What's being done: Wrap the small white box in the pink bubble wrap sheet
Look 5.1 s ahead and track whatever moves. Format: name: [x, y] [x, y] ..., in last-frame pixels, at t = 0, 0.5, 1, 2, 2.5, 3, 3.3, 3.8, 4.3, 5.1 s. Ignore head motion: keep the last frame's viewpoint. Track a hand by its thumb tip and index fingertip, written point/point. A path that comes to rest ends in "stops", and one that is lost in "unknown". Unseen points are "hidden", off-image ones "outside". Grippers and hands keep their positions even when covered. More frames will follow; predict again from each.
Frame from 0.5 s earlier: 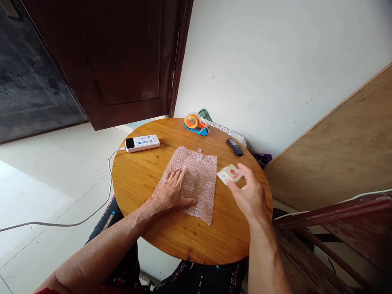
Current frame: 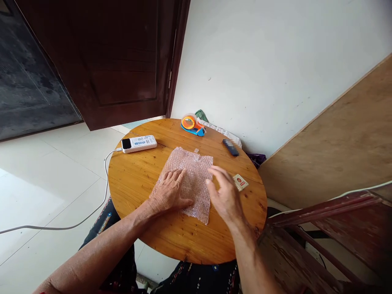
small white box: [239, 183] [239, 183] [239, 183] [239, 183] [239, 183] [236, 183] [227, 172] [193, 181] [191, 182] [189, 181]
left hand: [191, 201]/[187, 170] [190, 203]/[188, 173] [189, 183]/[188, 165] [179, 170]/[176, 159] [199, 227]/[199, 203] [201, 230]/[199, 204] [202, 231]/[201, 203] [202, 234]/[201, 204] [182, 203]/[182, 205] [179, 208]/[180, 205]
right hand: [210, 178]/[207, 167] [195, 174]/[195, 165] [194, 174]/[193, 166] [205, 172]/[202, 167] [205, 172]/[201, 166] [234, 184]/[240, 174] [224, 179]/[228, 167] [194, 186]/[194, 176] [192, 189]/[190, 175] [191, 187]/[187, 173]

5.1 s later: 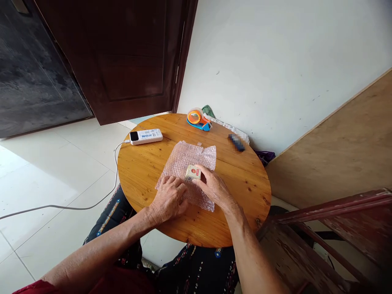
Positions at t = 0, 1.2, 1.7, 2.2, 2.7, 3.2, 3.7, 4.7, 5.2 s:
small white box: [194, 173] [194, 172] [194, 173] [194, 171] [196, 169] [196, 178] [193, 182] stops
pink bubble wrap sheet: [188, 171] [190, 162] [190, 167] [190, 170] [193, 165] [193, 169] [192, 173] stops
left hand: [184, 198]/[184, 196] [187, 175]/[187, 171] [185, 180]/[186, 181] [180, 186]/[185, 185] [194, 172]/[192, 173] [192, 178]/[190, 180] [193, 178]/[189, 181] [186, 175]/[190, 175] [186, 176]/[191, 176]
right hand: [195, 179]/[192, 166] [196, 182]/[196, 161] [203, 168]/[197, 164] [196, 177]/[192, 165] [201, 164]/[194, 162] [200, 190]/[199, 176] [200, 180]/[202, 184] [204, 178]/[205, 177] [208, 177]/[206, 175]

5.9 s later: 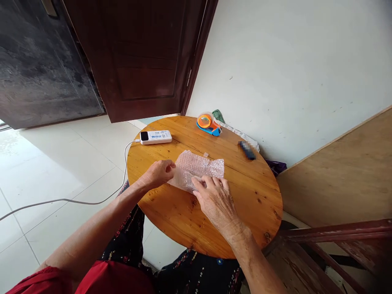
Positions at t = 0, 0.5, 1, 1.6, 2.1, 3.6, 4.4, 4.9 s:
small white box: [193, 182] [192, 182] [197, 186] [201, 189] stops
pink bubble wrap sheet: [196, 171] [196, 170] [204, 172] [208, 178] [206, 176] [201, 175] stops
left hand: [171, 173]/[176, 169] [174, 178]/[173, 177] [193, 178]/[193, 177] [196, 185]/[195, 191] [198, 187]/[204, 185] [201, 189]/[201, 180] [200, 190]/[210, 177] [201, 190]/[208, 184]
right hand: [198, 189]/[194, 181] [202, 186]/[194, 183] [200, 187]/[196, 168] [222, 192]/[226, 180] [211, 187]/[221, 174] [212, 179]/[209, 169] [209, 177]/[200, 174] [213, 169]/[215, 167]

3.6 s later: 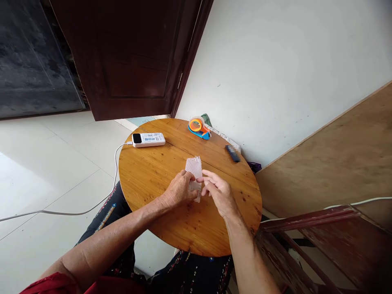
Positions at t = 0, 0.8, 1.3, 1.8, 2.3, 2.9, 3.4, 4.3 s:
pink bubble wrap sheet: [194, 177] [195, 177] [195, 178] [195, 177] [199, 176] [196, 193] [196, 187] [194, 182]
left hand: [194, 190]/[193, 182] [193, 192]/[202, 179] [194, 192]/[200, 186] [194, 193]/[199, 186] [193, 190]/[192, 181] [190, 190]/[192, 186] [191, 189]/[187, 187] [194, 175]/[193, 174]
right hand: [205, 181]/[201, 171] [202, 179]/[193, 176] [204, 171]/[205, 169] [194, 165]/[199, 167] [202, 173]/[204, 174] [196, 198]/[194, 192] [197, 188]/[200, 189] [194, 182]/[198, 167]

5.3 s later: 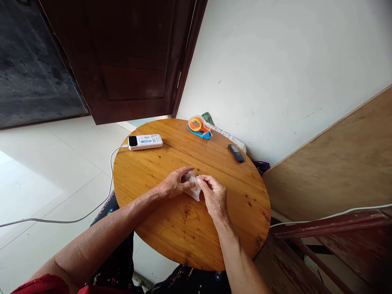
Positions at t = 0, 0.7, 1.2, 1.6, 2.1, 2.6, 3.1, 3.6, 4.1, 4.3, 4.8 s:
small white box: [192, 189] hidden hidden hidden hidden [194, 181] [193, 182] [192, 182] [190, 182] stops
left hand: [193, 184]/[194, 169] [193, 183]/[191, 166] [192, 183]/[194, 169] [193, 184]/[194, 170] [194, 184]/[194, 167] [191, 185]/[195, 164] [192, 184]/[195, 164] [180, 176]/[182, 164] [130, 254]/[141, 249] [137, 272]/[148, 266] outside
right hand: [199, 178]/[196, 178] [197, 190]/[192, 181] [196, 191]/[191, 179] [198, 189]/[192, 179] [197, 189]/[192, 183] [193, 190]/[197, 173] [194, 190]/[193, 177] [214, 181]/[211, 171] [195, 188]/[193, 183] [190, 188]/[193, 182] [189, 187]/[193, 180]

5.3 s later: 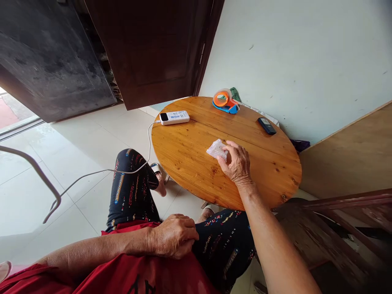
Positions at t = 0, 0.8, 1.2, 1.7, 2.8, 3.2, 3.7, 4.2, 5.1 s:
small white box: [218, 150] [219, 152] [221, 152] [221, 155] [223, 155] [222, 154] [226, 153] [226, 158] [223, 165]
pink bubble wrap sheet: [217, 150] [218, 152] [220, 153] [220, 155] [222, 155] [221, 155] [226, 151] [227, 150] [223, 158]
left hand: [191, 241]/[194, 243] [204, 173]/[210, 172] [218, 149]/[222, 134] [216, 151]/[221, 137] [217, 152]/[223, 140] [217, 152]/[223, 141] [224, 155]/[224, 140] [228, 154]/[226, 133] [218, 143]/[227, 137]
right hand: [218, 156]/[221, 149] [220, 158]/[220, 149] [223, 157]/[227, 144] [230, 156]/[229, 147] [233, 150]/[230, 151] [229, 151]/[224, 153] [236, 139]/[231, 141] [244, 125]/[239, 127] [223, 138]/[226, 142]

